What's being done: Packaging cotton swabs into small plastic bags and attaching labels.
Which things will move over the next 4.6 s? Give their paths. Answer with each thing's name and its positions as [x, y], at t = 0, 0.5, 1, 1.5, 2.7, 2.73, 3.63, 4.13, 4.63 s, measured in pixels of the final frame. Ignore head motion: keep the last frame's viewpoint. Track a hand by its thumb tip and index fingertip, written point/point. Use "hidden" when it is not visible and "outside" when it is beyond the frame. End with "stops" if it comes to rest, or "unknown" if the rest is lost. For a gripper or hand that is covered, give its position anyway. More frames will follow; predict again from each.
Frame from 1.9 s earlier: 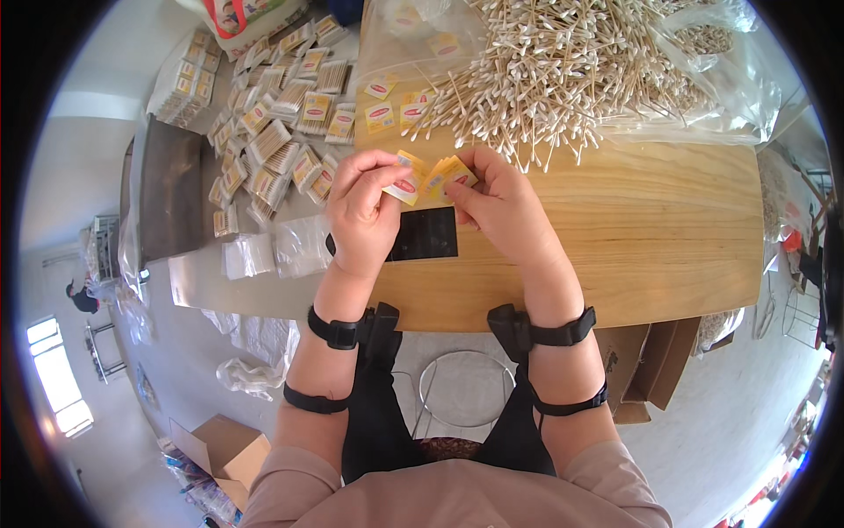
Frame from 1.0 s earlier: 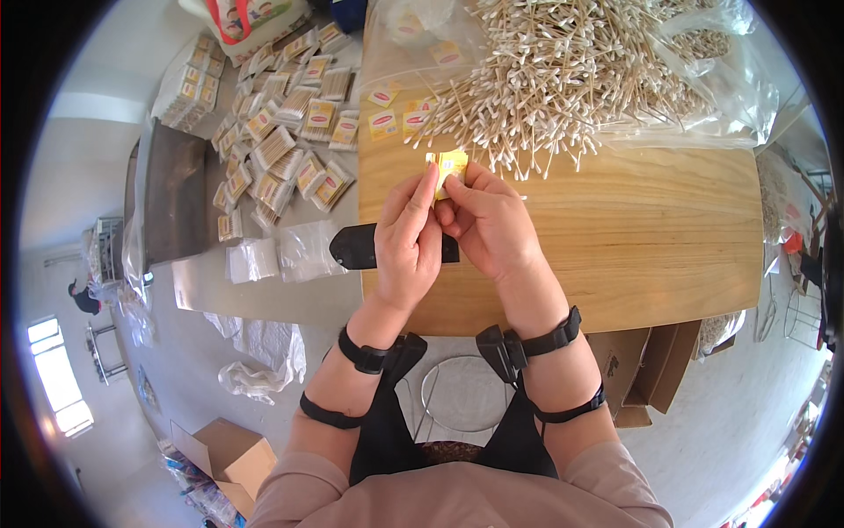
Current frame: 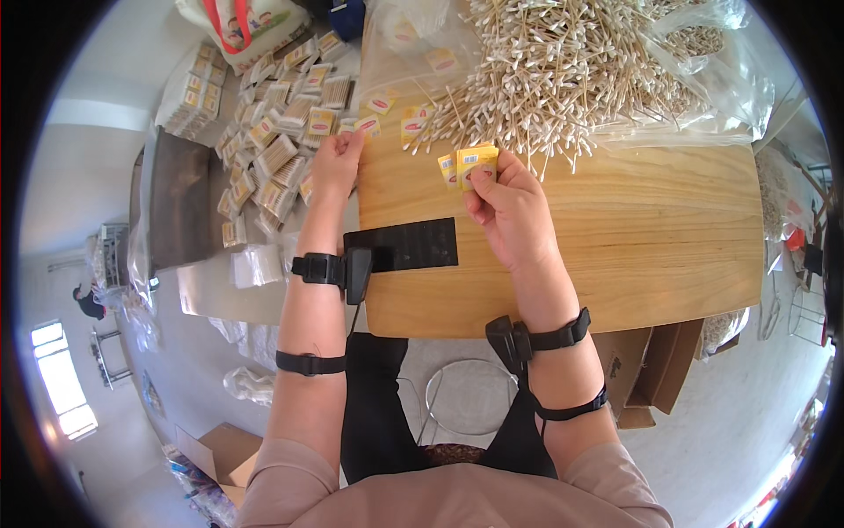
stack of yellow labels: [475, 164] [461, 170] [438, 195] [443, 198] [466, 162] [466, 163] [453, 170] stops
yellow label with red logo: [381, 102] [381, 102] [381, 102] [381, 102] [435, 171] [438, 173] hidden hidden hidden
yellow label with red logo: [413, 129] [413, 129] [413, 129] [413, 129] [413, 129] [413, 129] [416, 130] [404, 150] [409, 158]
left hand: [361, 136]/[354, 140] [371, 145]/[365, 140] [420, 202]/[416, 194] [417, 190]/[426, 168] [425, 162]/[440, 169] [428, 165]/[444, 170] [405, 124]/[403, 102] [401, 164]/[400, 141] [409, 167]/[391, 153]
right hand: [475, 166]/[472, 162] [468, 181]/[464, 164] [468, 204]/[456, 187] [471, 207]/[465, 190] [464, 169]/[458, 168] [465, 169]/[459, 169] [465, 177]/[471, 171] stops

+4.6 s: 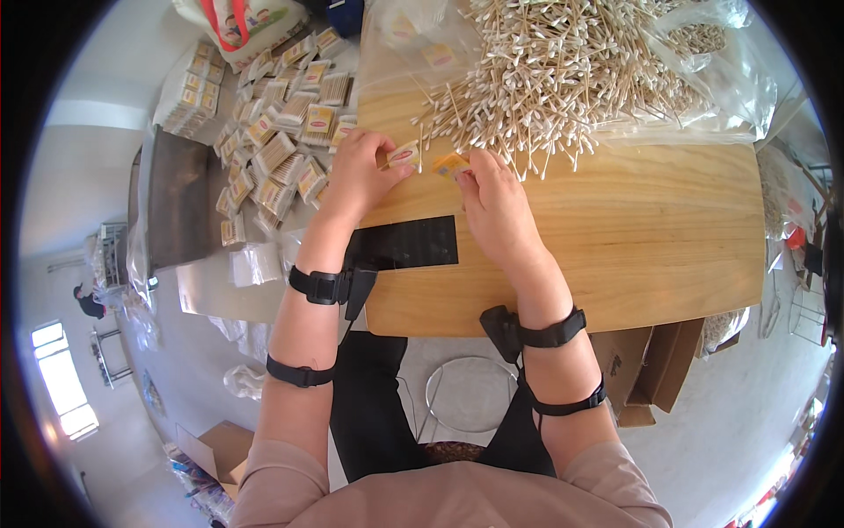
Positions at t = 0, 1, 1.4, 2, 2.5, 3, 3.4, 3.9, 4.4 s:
stack of yellow labels: [451, 164] [514, 144] [493, 156] [446, 209] [445, 177] [418, 198] stops
yellow label with red logo: hidden hidden [434, 151] [424, 209] hidden hidden hidden hidden hidden
left hand: [403, 165]/[386, 150] [450, 126]/[461, 101] [435, 169]/[425, 143] [442, 231]/[430, 211] [419, 225]/[415, 216] [413, 205]/[410, 169] [428, 207]/[394, 156] [418, 214]/[412, 158] [404, 207]/[395, 154]
right hand: [464, 174]/[470, 170] [523, 158]/[525, 147] [510, 166]/[510, 156] [465, 209]/[457, 202] [459, 190]/[461, 180] [438, 206]/[431, 195] [443, 207]/[437, 193] [444, 207]/[434, 187] [441, 208]/[427, 185]

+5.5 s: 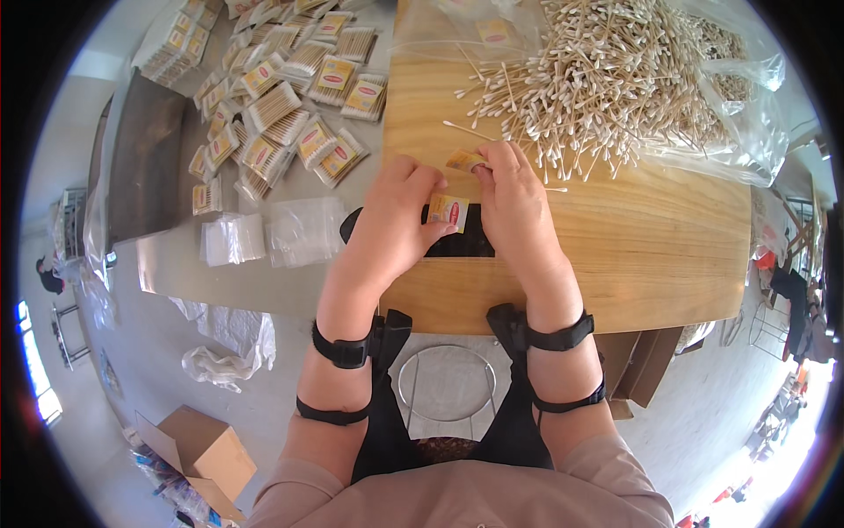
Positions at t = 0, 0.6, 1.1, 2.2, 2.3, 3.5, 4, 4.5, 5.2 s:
stack of yellow labels: [466, 161] [453, 187] [439, 190] [414, 173] stops
small clear plastic bag: [306, 231] [306, 231] [306, 231] [306, 231] [307, 231] [335, 229] [359, 232] [386, 230] [378, 232]
left hand: [443, 219]/[435, 187] [448, 213]/[437, 184] [433, 198]/[427, 183] [367, 169]/[354, 156] [348, 169]/[335, 157] [341, 256]/[346, 197] [362, 259]/[370, 195] [400, 263]/[403, 201] [489, 208]/[498, 188]
right hand: [483, 172]/[483, 156] [473, 190]/[469, 178] [460, 201]/[454, 181] [502, 172]/[502, 149] [511, 170]/[511, 147] [542, 169]/[540, 157] [578, 190]/[583, 173] [547, 198]/[556, 195] [552, 188]/[557, 184]

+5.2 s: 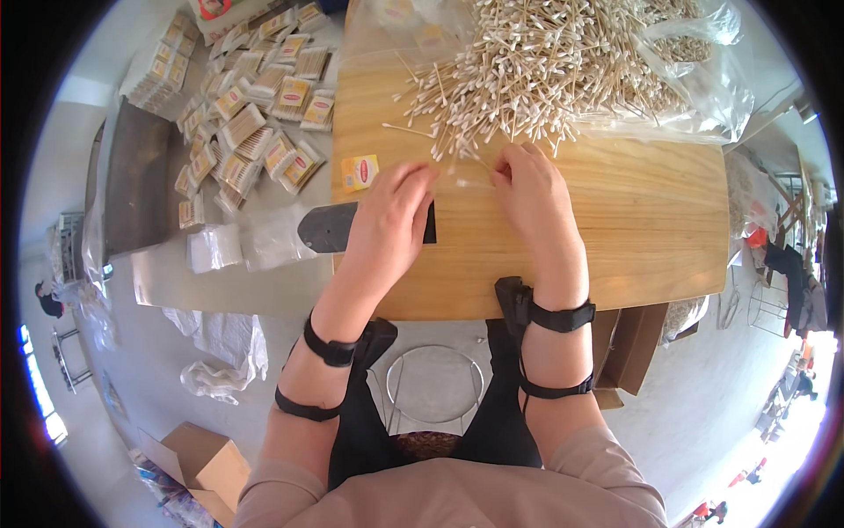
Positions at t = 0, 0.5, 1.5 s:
small bunch of cotton swabs: [477, 181] [476, 188] [452, 409]
left hand: [430, 198]/[435, 178] [432, 155]/[433, 141] unknown
right hand: [498, 174]/[504, 170] [489, 192]/[495, 180] [312, 474]/[302, 453]

